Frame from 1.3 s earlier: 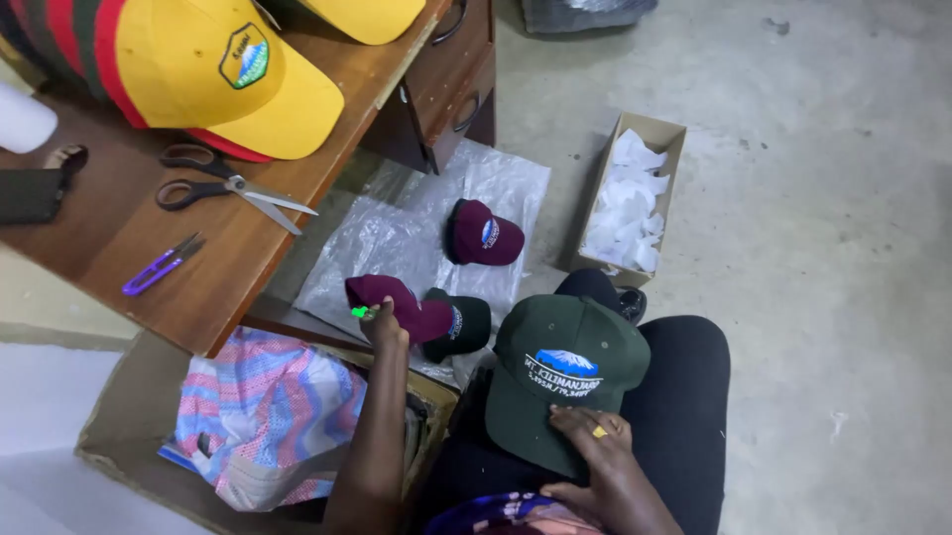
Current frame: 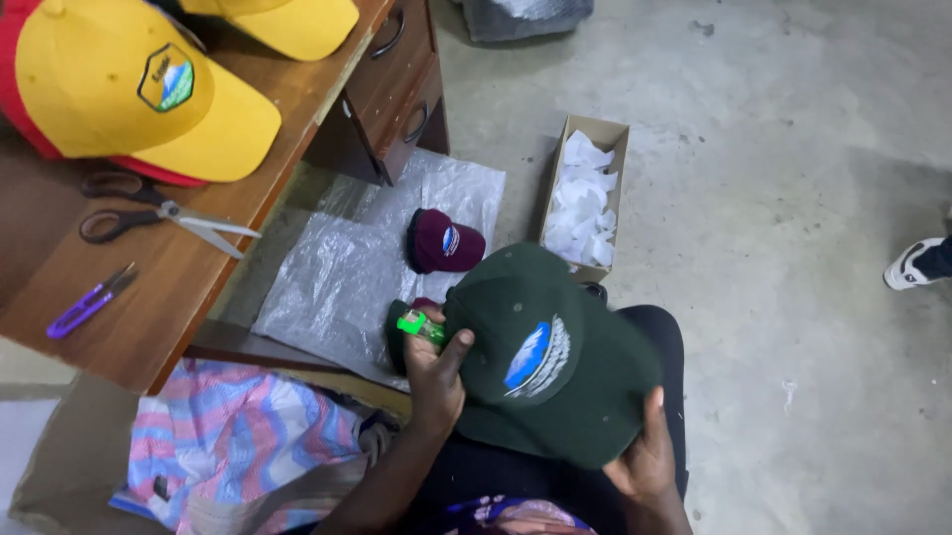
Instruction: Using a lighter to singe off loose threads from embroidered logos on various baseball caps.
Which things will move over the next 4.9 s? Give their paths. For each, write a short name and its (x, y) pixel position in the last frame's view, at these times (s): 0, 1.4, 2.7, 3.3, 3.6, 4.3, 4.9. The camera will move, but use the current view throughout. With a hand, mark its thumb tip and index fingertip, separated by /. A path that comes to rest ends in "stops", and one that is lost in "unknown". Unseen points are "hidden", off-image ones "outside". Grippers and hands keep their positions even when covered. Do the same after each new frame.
dark green embroidered cap: (547, 354) (564, 367) (562, 369) (560, 370) (563, 369) (553, 370) (544, 373)
green lighter: (421, 327) (164, 328) stops
purple thread snips: (91, 302) (75, 318) (511, 412) (518, 414) (518, 416) (512, 408) (502, 405)
left hand: (469, 338)/(443, 321) (139, 297)/(114, 271) (523, 420)/(522, 382) (527, 421)/(521, 385) (524, 423)/(523, 385) (514, 417)/(515, 385) (506, 415)/(505, 387)
right hand: (659, 395)/(618, 365) (645, 410)/(610, 378) (638, 412)/(595, 371) (630, 416)/(589, 375) (633, 412)/(590, 371) (624, 411)/(575, 370) (598, 417)/(559, 377)

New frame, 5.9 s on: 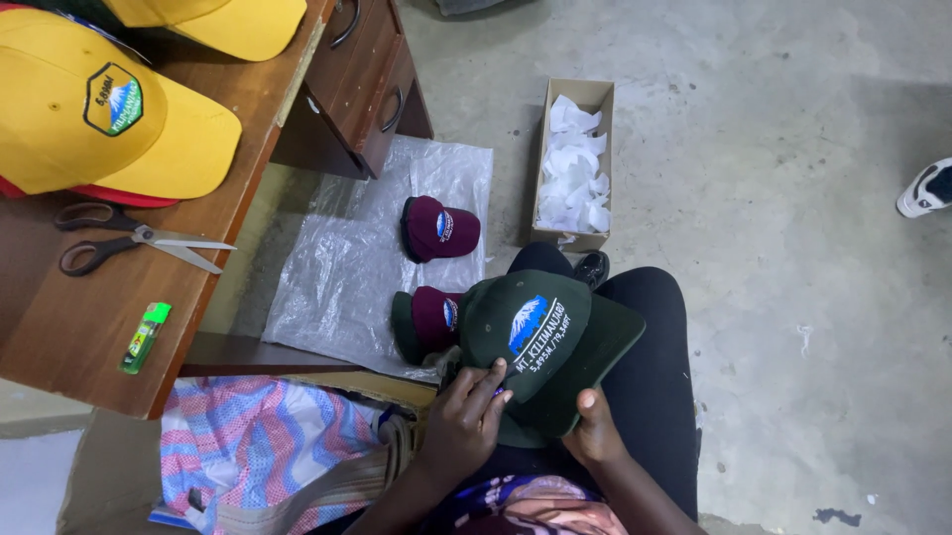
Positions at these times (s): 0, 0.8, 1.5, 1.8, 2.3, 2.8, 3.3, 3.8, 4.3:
purple thread snips: (500, 389) (494, 386) (497, 384) (497, 387) (494, 385) (485, 376) (489, 372) (501, 383) (501, 378)
left hand: (502, 396)/(502, 363) (500, 390)/(498, 358) (503, 392)/(501, 359) (503, 395)/(502, 361) (502, 394)/(501, 362) (494, 382)/(492, 352) (493, 374)/(495, 348) (505, 391)/(503, 359) (508, 386)/(503, 356)

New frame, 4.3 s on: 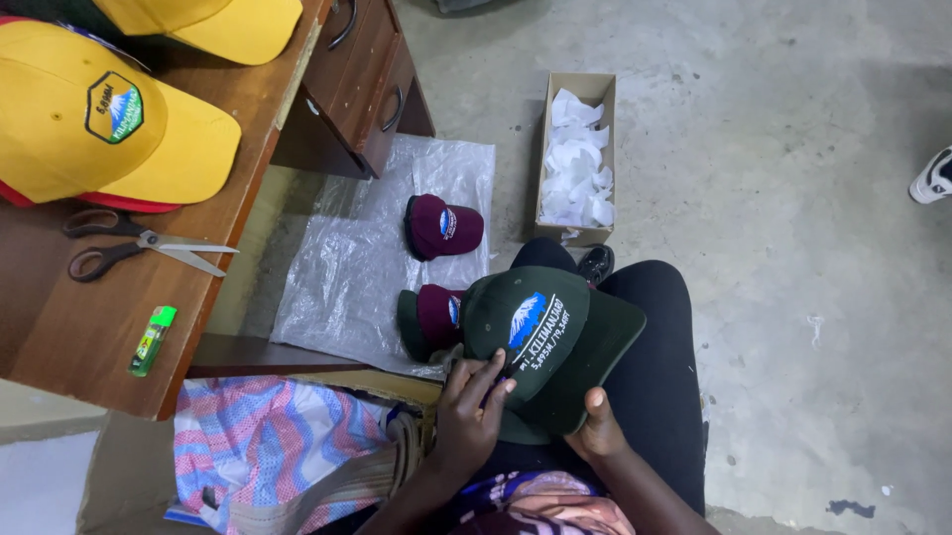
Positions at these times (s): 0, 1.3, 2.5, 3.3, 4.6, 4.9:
purple thread snips: (501, 376) (501, 377) (495, 377) (489, 374) (482, 362) (491, 362)
right hand: (600, 396)/(555, 357) (599, 395)/(555, 351) (599, 402)/(553, 358) (599, 384)/(557, 344) (596, 372)/(552, 339) (598, 370)/(553, 339)

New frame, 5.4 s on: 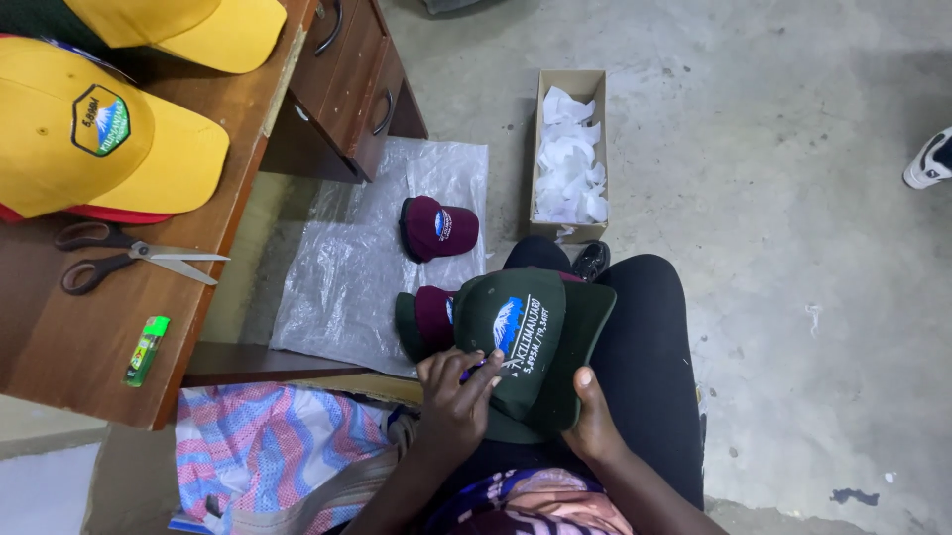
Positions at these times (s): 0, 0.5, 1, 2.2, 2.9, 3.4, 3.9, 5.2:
right hand: (587, 370)/(542, 342) (585, 375)/(542, 342) (584, 380)/(549, 337) (586, 371)/(538, 344) (586, 370)/(543, 341) (587, 369)/(543, 339) (578, 425)/(545, 352) (553, 439)/(532, 364)

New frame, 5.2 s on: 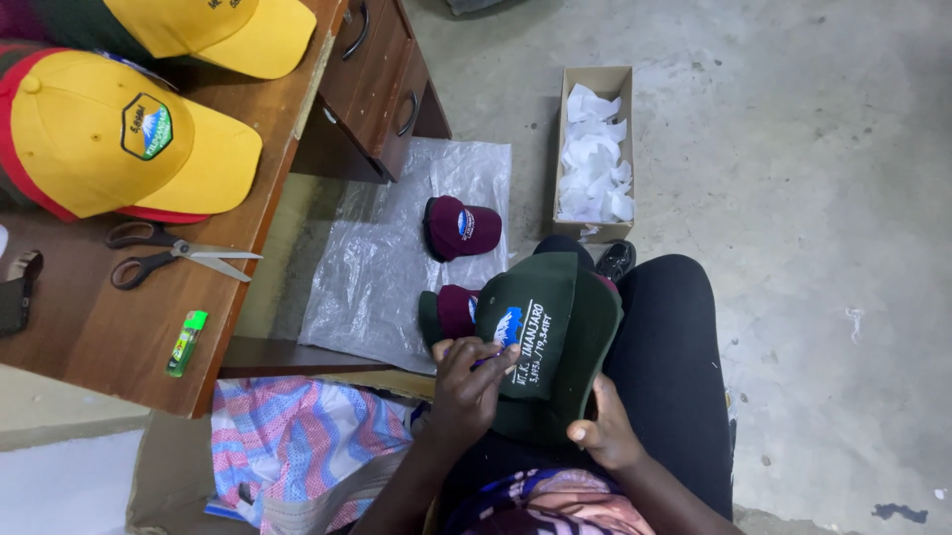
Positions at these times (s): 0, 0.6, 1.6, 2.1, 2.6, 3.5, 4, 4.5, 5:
right hand: (571, 433)/(551, 360) (565, 440)/(549, 360) (577, 441)/(553, 356) (571, 445)/(557, 355) (571, 445)/(557, 358) (567, 450)/(558, 355) (561, 456)/(555, 354) (588, 428)/(563, 357) (596, 419)/(553, 339)

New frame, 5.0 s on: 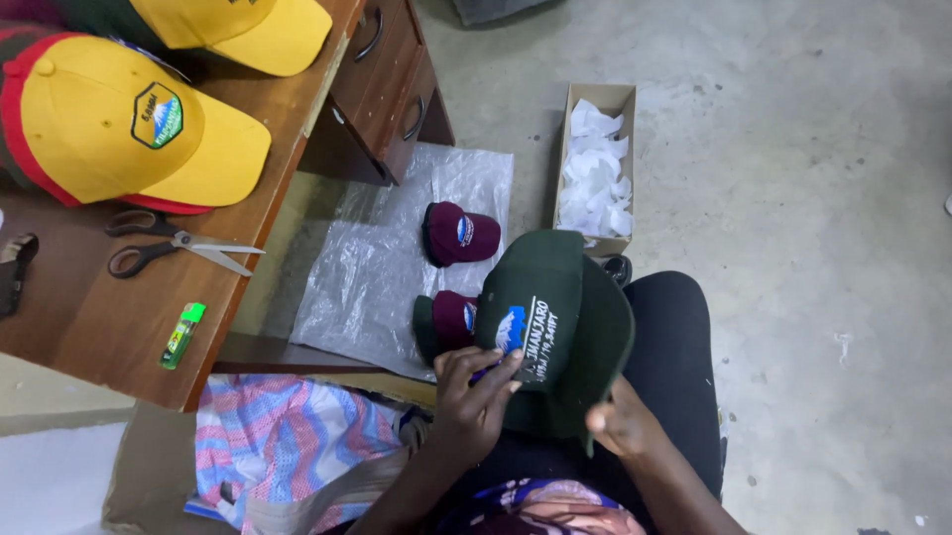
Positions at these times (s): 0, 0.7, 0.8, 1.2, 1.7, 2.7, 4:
dark green embroidered cap: (549, 336) (539, 365) (542, 365) (543, 363) (538, 367) (548, 363) (544, 359)
purple thread snips: (495, 370) (504, 390) (508, 393) (512, 390) (509, 387) (503, 389) (502, 383)
right hand: (595, 426)/(552, 345) (561, 492)/(549, 398) (562, 491)/(548, 400) (559, 499)/(547, 409) (565, 508)/(550, 418) (596, 483)/(572, 380) (594, 475)/(569, 375)

